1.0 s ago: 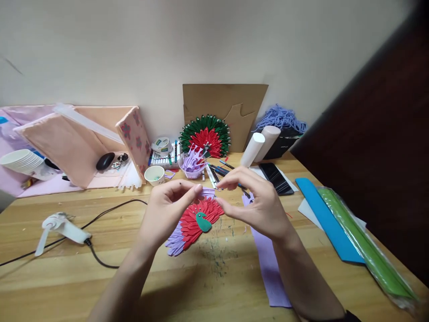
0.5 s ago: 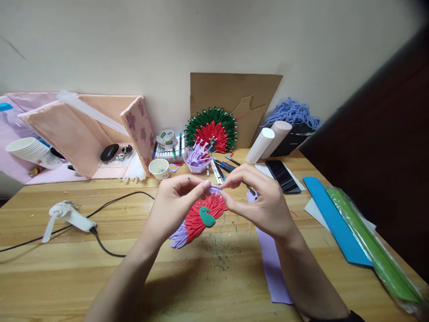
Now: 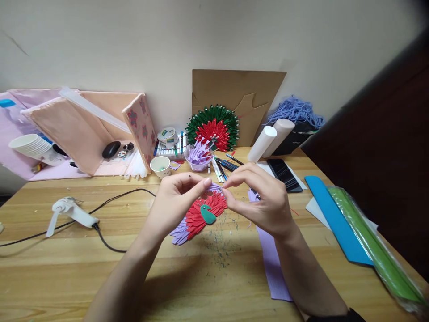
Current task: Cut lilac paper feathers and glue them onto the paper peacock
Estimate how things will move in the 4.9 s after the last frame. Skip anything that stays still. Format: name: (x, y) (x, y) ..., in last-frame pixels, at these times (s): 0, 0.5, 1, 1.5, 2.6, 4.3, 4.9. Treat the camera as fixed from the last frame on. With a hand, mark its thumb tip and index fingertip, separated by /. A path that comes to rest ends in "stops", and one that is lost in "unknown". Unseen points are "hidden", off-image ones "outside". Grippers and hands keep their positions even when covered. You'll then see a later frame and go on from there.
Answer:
small lilac paper feather: (216, 186) (215, 186) (215, 186) (210, 189) (153, 220) (51, 266) (54, 263)
white hot glue gun: (74, 211) (74, 211) (74, 211) (74, 211) (74, 211) (45, 269) (43, 270)
left hand: (212, 182)/(213, 188) (211, 182)/(212, 187) (211, 182)/(211, 187) (206, 178)/(204, 214) (146, 221)/(154, 220) (49, 267)/(54, 264) (49, 267)/(53, 264)
right hand: (228, 189)/(227, 189) (226, 190)/(225, 190) (228, 188)/(224, 188) (228, 201)/(218, 203) (223, 171)/(223, 176) (85, 262)/(80, 257) (87, 261)/(83, 256)

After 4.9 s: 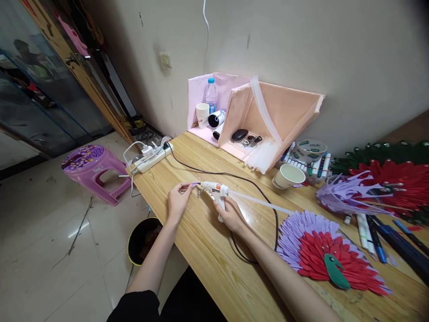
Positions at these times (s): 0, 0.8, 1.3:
small lilac paper feather: (194, 184) (213, 201) (297, 222)
white hot glue gun: (215, 191) (220, 164) (249, 171)
left hand: (194, 185)/(192, 184) (211, 205)/(206, 198) (301, 222)/(289, 213)
right hand: (215, 201)/(210, 194) (211, 169)/(213, 169) (407, 263)/(389, 252)

